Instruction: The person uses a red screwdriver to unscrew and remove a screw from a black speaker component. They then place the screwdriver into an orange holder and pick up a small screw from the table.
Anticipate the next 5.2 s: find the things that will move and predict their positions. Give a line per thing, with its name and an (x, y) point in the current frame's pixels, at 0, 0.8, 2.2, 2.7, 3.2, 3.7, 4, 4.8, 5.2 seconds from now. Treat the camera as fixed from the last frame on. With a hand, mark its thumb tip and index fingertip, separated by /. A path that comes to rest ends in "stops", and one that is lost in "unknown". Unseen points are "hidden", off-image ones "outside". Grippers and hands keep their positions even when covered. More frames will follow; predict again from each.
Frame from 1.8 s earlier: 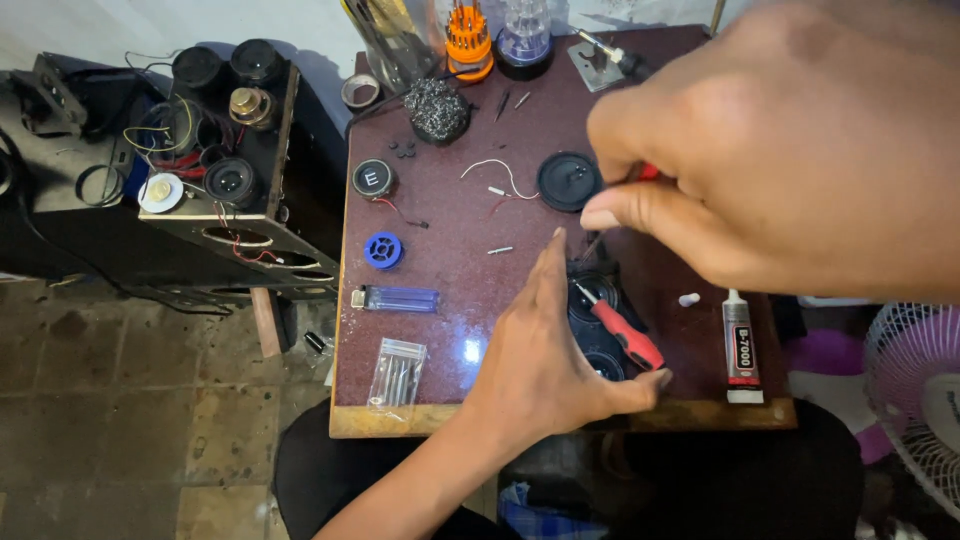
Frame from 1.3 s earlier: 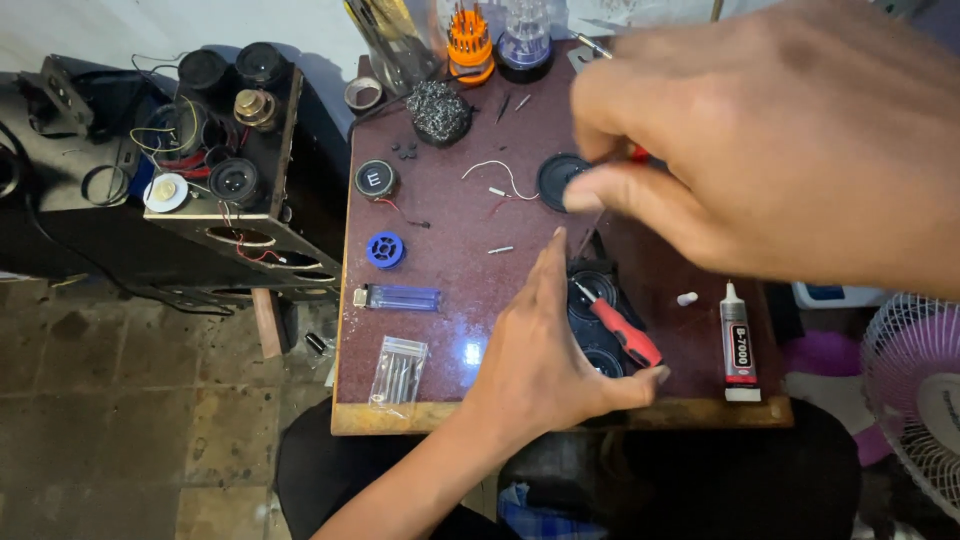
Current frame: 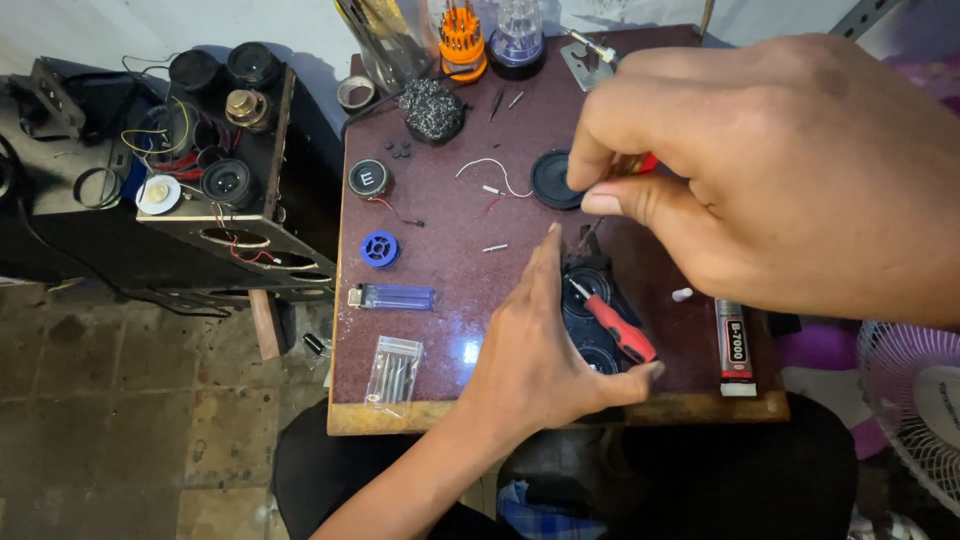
long thin red-handled screwdriver: (634, 168) (629, 164) (749, 262) (694, 343) (733, 337) (755, 334) (772, 313) (729, 331) (725, 329)
red bit screwdriver with black grip: (614, 322) (614, 322) (614, 322) (612, 314) (643, 313) (662, 303) (681, 282) (646, 301) (647, 297)
black rectangular dual speaker: (594, 332) (595, 331) (591, 328) (588, 336) (580, 336) (581, 335) (578, 336) (574, 342) (574, 344)
small metal screwdriver bit: (571, 280) (571, 280) (571, 280) (572, 277) (597, 278) (611, 255) (632, 227) (596, 247) (598, 242)
left hand: (654, 371)/(549, 227) (653, 371)/(549, 226) (651, 375)/(542, 217) (645, 368)/(543, 218) (553, 301)/(533, 226) (557, 273)/(562, 249) (534, 293)/(546, 248) (552, 367)/(531, 243) (579, 390)/(546, 230)
right hand: (608, 189)/(600, 182) (603, 177)/(602, 182) (705, 288)/(681, 265) (636, 350)/(650, 379) (668, 340)/(681, 373) (687, 321)/(700, 364) (712, 299)/(704, 320) (689, 317)/(655, 342) (682, 311)/(649, 339)

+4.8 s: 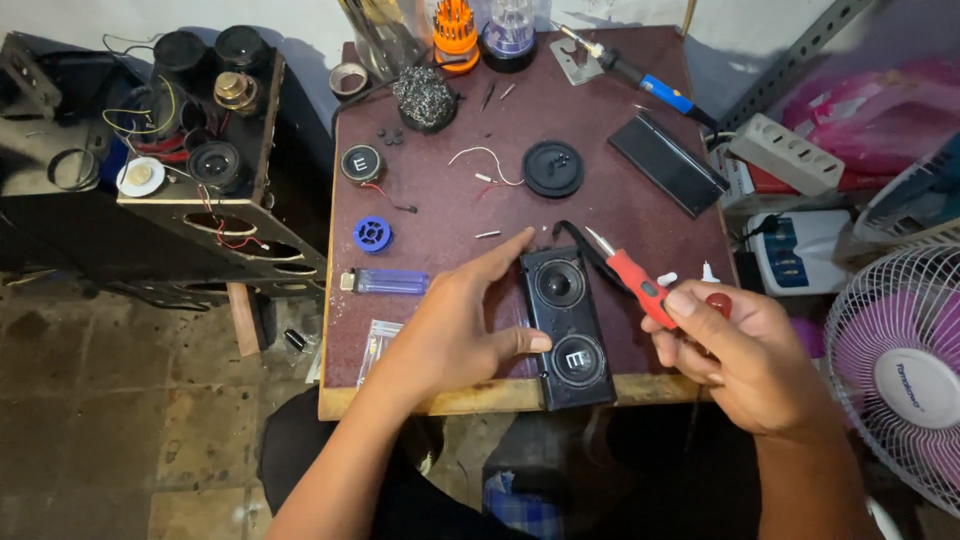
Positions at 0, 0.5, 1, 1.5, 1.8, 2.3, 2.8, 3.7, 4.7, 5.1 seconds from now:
long thin red-handled screwdriver: (715, 310) (711, 308) (683, 306) (672, 309) (664, 310) (690, 284) (636, 358) (510, 201) (529, 212) (529, 212)
red bit screwdriver with black grip: (638, 283) (639, 279) (620, 275) (610, 278) (600, 282) (615, 252) (563, 320) (364, 216) (426, 170) (393, 165)
black rectangular dual speaker: (567, 326) (568, 326) (567, 329) (573, 329) (579, 338) (582, 309) stops
small metal screwdriver bit: (590, 233) (592, 227) (582, 226) (575, 224) (558, 229) (571, 200) (525, 263) (378, 187) (475, 158) (471, 155)
left hand: (549, 347)/(528, 227) (577, 366)/(545, 212) (564, 391)/(546, 220) (552, 389)/(542, 208) (570, 407)/(554, 215) (573, 366)/(533, 200) (560, 300)/(588, 287) (359, 200)/(382, 201) (460, 161)/(469, 174) (420, 153)/(438, 167)
right hand: (678, 298)/(645, 324) (672, 292)/(640, 320) (646, 290)/(622, 321) (635, 297)/(624, 330) (626, 295)/(610, 328) (640, 270)/(637, 299) (593, 353)/(585, 339) (504, 226)/(508, 196) (489, 160)/(482, 154) (480, 132)/(480, 139)

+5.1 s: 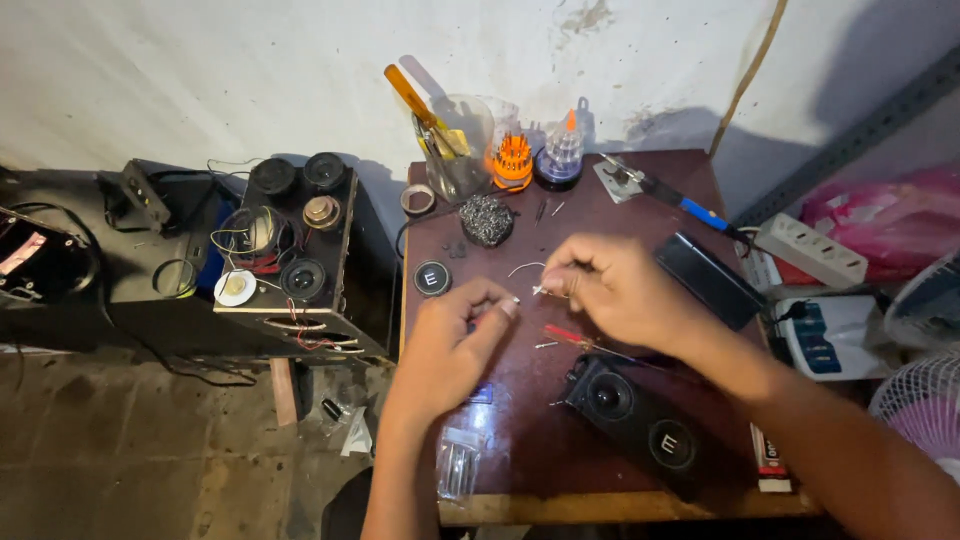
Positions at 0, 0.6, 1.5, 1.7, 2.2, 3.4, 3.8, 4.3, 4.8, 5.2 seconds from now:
red bit screwdriver with black grip: (480, 314) (455, 302) (453, 300) (454, 299) (452, 300) (447, 302) (445, 301) (445, 303) (427, 304) (497, 370)
orange screwdriver bit holder: (511, 162) (511, 162) (511, 162) (511, 162) (511, 162) (511, 162) (509, 157) (513, 156) (538, 165) (575, 319)
left hand: (505, 308)/(519, 315) (460, 294)/(471, 313) (462, 295)/(470, 312) (460, 296)/(470, 311) (458, 301)/(475, 306) (452, 301)/(468, 307) (451, 299)/(468, 307) (452, 300)/(467, 306) (455, 304)/(460, 298) (591, 390)/(546, 293)
right hand: (547, 274)/(547, 279) (541, 133)/(538, 142) (547, 148)/(537, 156) (538, 137)/(532, 144) (534, 166)/(522, 143) (532, 160)/(532, 154) (515, 169)/(530, 142) (498, 173)/(525, 154) (526, 188)/(545, 153) (590, 368)/(567, 283)

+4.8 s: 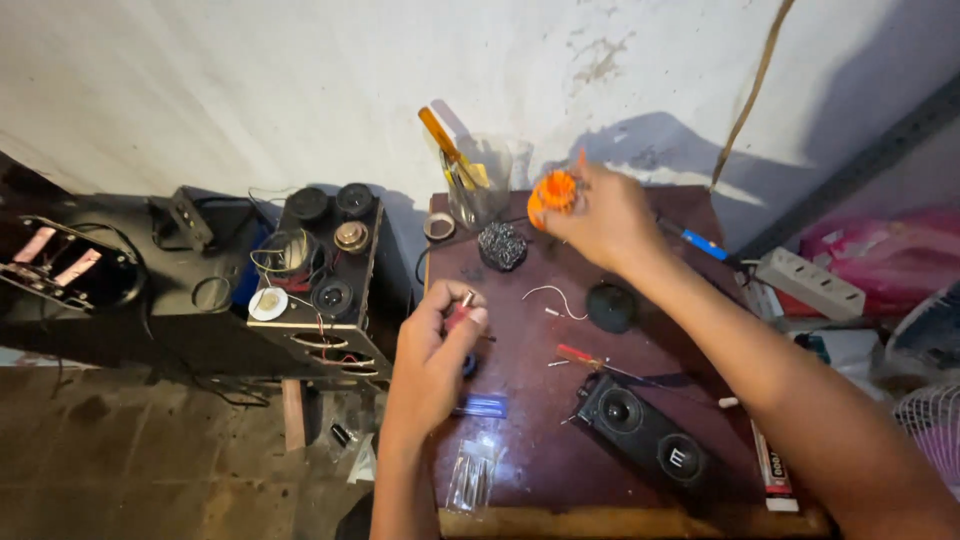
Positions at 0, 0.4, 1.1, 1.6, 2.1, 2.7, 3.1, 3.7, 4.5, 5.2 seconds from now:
red bit screwdriver with black grip: (458, 315) (525, 369) (535, 369) (523, 359) (531, 355) stops
orange screwdriver bit holder: (554, 198) (594, 335) (578, 341) (563, 332) (567, 331) stops
small metal screwdriver bit: hidden hidden hidden hidden hidden hidden (609, 363) (629, 351) (654, 331) hidden
left hand: (483, 315)/(486, 311) (610, 388)/(570, 300) (602, 383)/(587, 317) (601, 362)/(563, 297) (601, 357)/(572, 299) (599, 352)/(580, 302) (599, 353)/(580, 301) (597, 351)/(574, 300) (590, 360)/(581, 305) (610, 367)/(582, 304)
right hand: (544, 217)/(561, 186) (608, 373)/(585, 296) (577, 380)/(588, 311) (601, 348)/(601, 351) (608, 346)/(612, 357) (614, 346)/(618, 358) (612, 346)/(618, 359) (639, 345)/(651, 353) (652, 331)/(647, 320) (608, 382)/(609, 300)

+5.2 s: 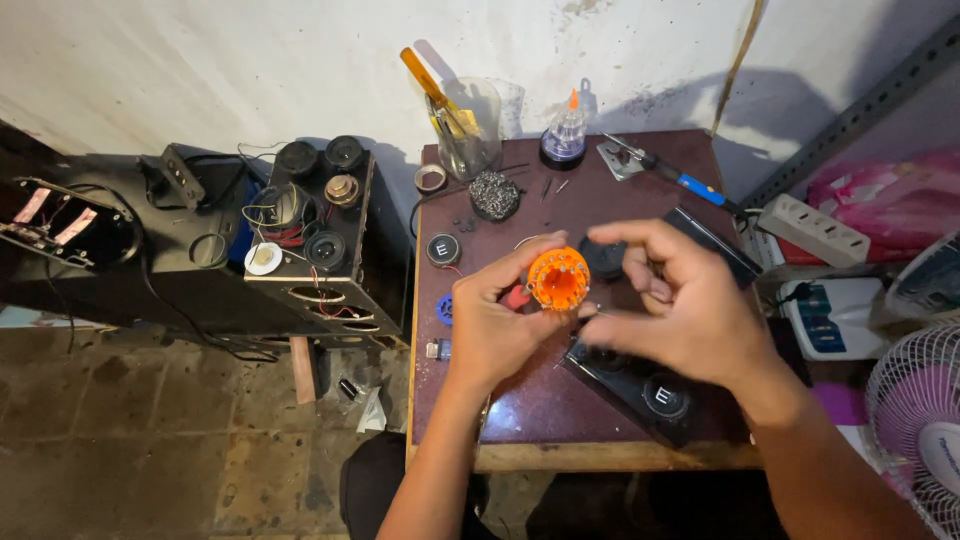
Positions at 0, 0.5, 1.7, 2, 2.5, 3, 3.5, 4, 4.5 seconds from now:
red bit screwdriver with black grip: (516, 297) (505, 292) (440, 277) (474, 288) (573, 333) (569, 340) (610, 365) (607, 365) (557, 307)
orange screwdriver bit holder: (558, 279) (566, 242) (517, 151) stops
small metal screwdriver bit: hidden hidden hidden hidden hidden hidden (658, 347) (660, 348) (589, 281)
left hand: (593, 305)/(565, 243) (566, 316)/(537, 239) (491, 272)/(477, 236) (525, 286)/(519, 249) (584, 335)/(617, 329) (608, 341)/(601, 315) (648, 373)/(641, 348) (644, 373)/(640, 348) (569, 310)/(571, 285)
right hand: (591, 319)/(593, 239) (561, 275)/(567, 225) (523, 150)/(545, 125) (626, 234)/(594, 210) (693, 316)/(701, 292) (666, 332)/(678, 317) (666, 340)/(678, 324) (663, 342)/(677, 329) (652, 366)/(655, 324)

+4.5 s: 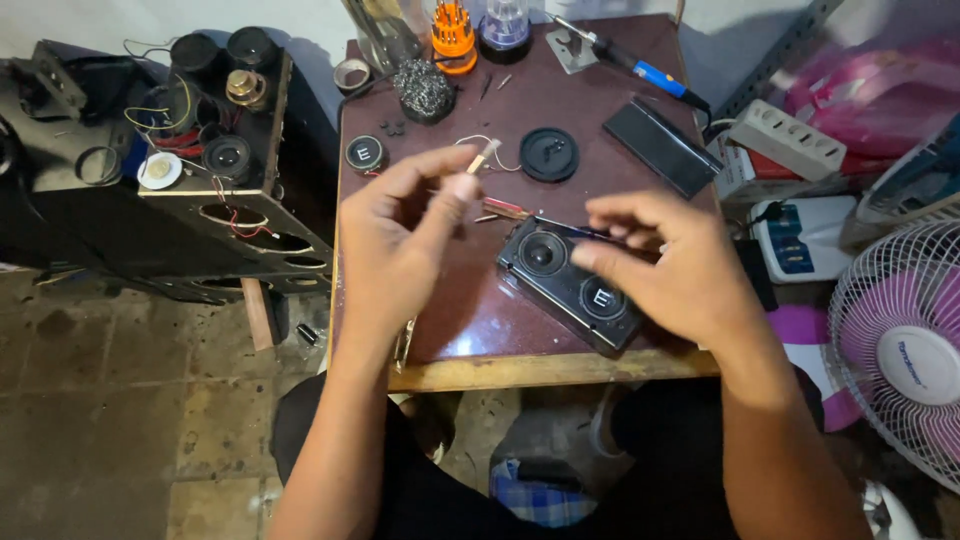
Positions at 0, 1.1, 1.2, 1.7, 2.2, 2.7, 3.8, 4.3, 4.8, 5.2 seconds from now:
long thin red-handled screwdriver: (546, 220) (546, 220) (546, 220) (546, 220) (546, 220) (546, 220) (547, 204) (626, 108) (687, 75) (623, 125)
red bit screwdriver with black grip: (458, 180) (533, 253) (534, 261) (644, 244) (545, 281) (545, 265) (451, 251) (472, 230) (469, 205) (478, 231)
black rectangular dual speaker: (571, 283) (571, 283) (571, 283) (571, 283) (551, 285) (543, 284) (560, 297) stops
small metal screwdriver bit: (494, 145) (503, 192) (509, 192) (629, 172) (530, 235) (529, 205) (479, 216) (497, 199) (489, 184) (506, 199)
left hand: (470, 182)/(475, 154) (524, 224)/(496, 174) (521, 225)/(499, 172) (497, 286)/(480, 187) (539, 345)/(512, 198) (515, 261)/(511, 225) (491, 260)/(491, 253) (513, 230)/(515, 224) (465, 202)/(493, 211) (516, 229)/(514, 235)
right hand: (581, 258)/(587, 210) (531, 312)/(526, 267) (536, 317)/(528, 268) (643, 298)/(651, 252) (553, 338)/(542, 305) (539, 330)/(550, 284) (506, 181)/(516, 169) outside/(688, 25) outside (662, 47)/(701, 12)

